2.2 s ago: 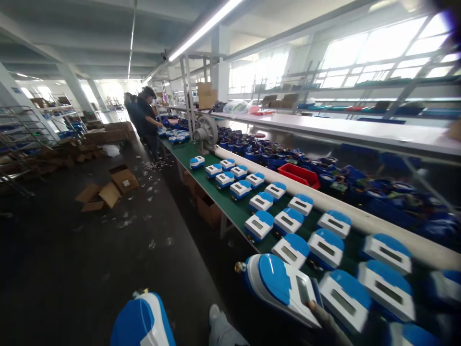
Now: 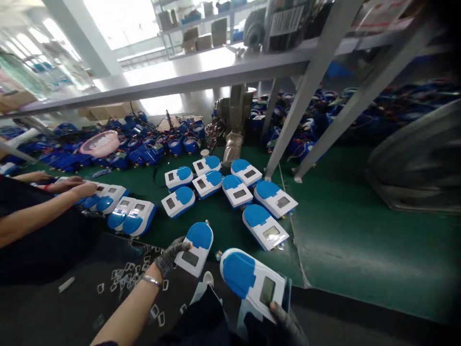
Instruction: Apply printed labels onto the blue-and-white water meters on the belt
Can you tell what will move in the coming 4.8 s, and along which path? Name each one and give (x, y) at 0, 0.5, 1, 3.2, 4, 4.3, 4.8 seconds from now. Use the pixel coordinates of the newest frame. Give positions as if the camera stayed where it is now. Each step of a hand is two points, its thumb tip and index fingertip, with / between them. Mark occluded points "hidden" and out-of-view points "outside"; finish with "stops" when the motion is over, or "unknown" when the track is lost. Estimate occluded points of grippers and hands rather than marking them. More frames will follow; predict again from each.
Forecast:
blue-and-white water meter: (195, 249) (196, 224) (196, 217) (197, 214) (195, 210) (192, 208) (196, 210)
blue-and-white water meter: hidden hidden (226, 229) (224, 223) stops
printed label sheet: hidden hidden (224, 259) (217, 194) (228, 214) stops
left hand: (190, 247)/(194, 245) (189, 222)/(191, 218) (189, 218)/(191, 217) (207, 201)/(212, 197) (190, 204)/(196, 203) (211, 228)/(217, 218) (195, 206)/(200, 207)

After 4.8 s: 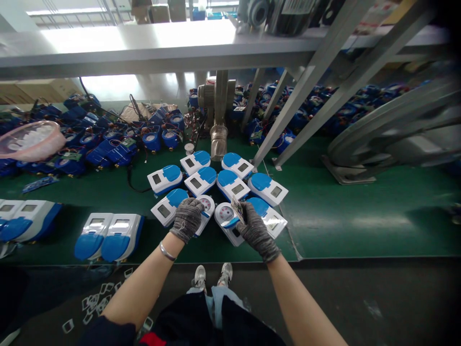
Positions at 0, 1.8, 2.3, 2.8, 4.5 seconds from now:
blue-and-white water meter: (201, 214) (199, 215) (200, 214) (201, 212) (189, 242)
blue-and-white water meter: (230, 223) (229, 220) (230, 220) (229, 220) (211, 203)
printed label sheet: (238, 210) (238, 205) (238, 206) (238, 205) (221, 194)
right hand: (237, 220)/(236, 202) (238, 217)/(235, 199) (237, 216)/(236, 198) (237, 216)/(234, 198) (214, 201)/(220, 188)

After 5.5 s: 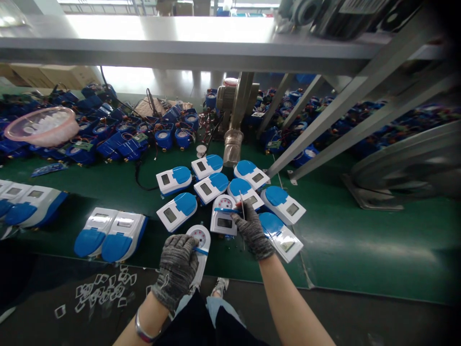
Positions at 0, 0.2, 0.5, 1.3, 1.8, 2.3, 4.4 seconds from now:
blue-and-white water meter: (224, 214) (225, 214) (226, 214) (227, 214) (226, 213) (225, 213) (244, 233)
printed label sheet: (243, 216) (246, 215) (252, 217) (263, 244) (247, 244) (232, 246) (260, 263)
left hand: (191, 249)/(197, 242) (185, 258)/(195, 251) (192, 247)/(197, 241) (217, 214)/(219, 209) (216, 213)/(218, 209) (216, 213)/(218, 209) (248, 241)/(244, 227)
right hand: (232, 215)/(234, 203) (235, 214)/(236, 205) (241, 217)/(245, 204) (267, 232)/(256, 226) (244, 246)/(243, 245) (234, 230)/(230, 234) (249, 252)/(253, 246)

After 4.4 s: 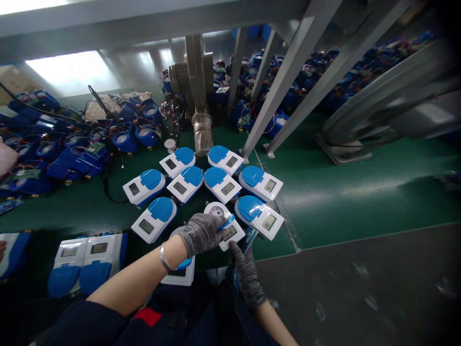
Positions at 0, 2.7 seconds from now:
blue-and-white water meter: (224, 225) (246, 225)
printed label sheet: (246, 249) (315, 221)
left hand: (224, 236)/(221, 220) (235, 235)/(242, 220)
right hand: (232, 242)/(238, 233) (298, 207)/(293, 210)

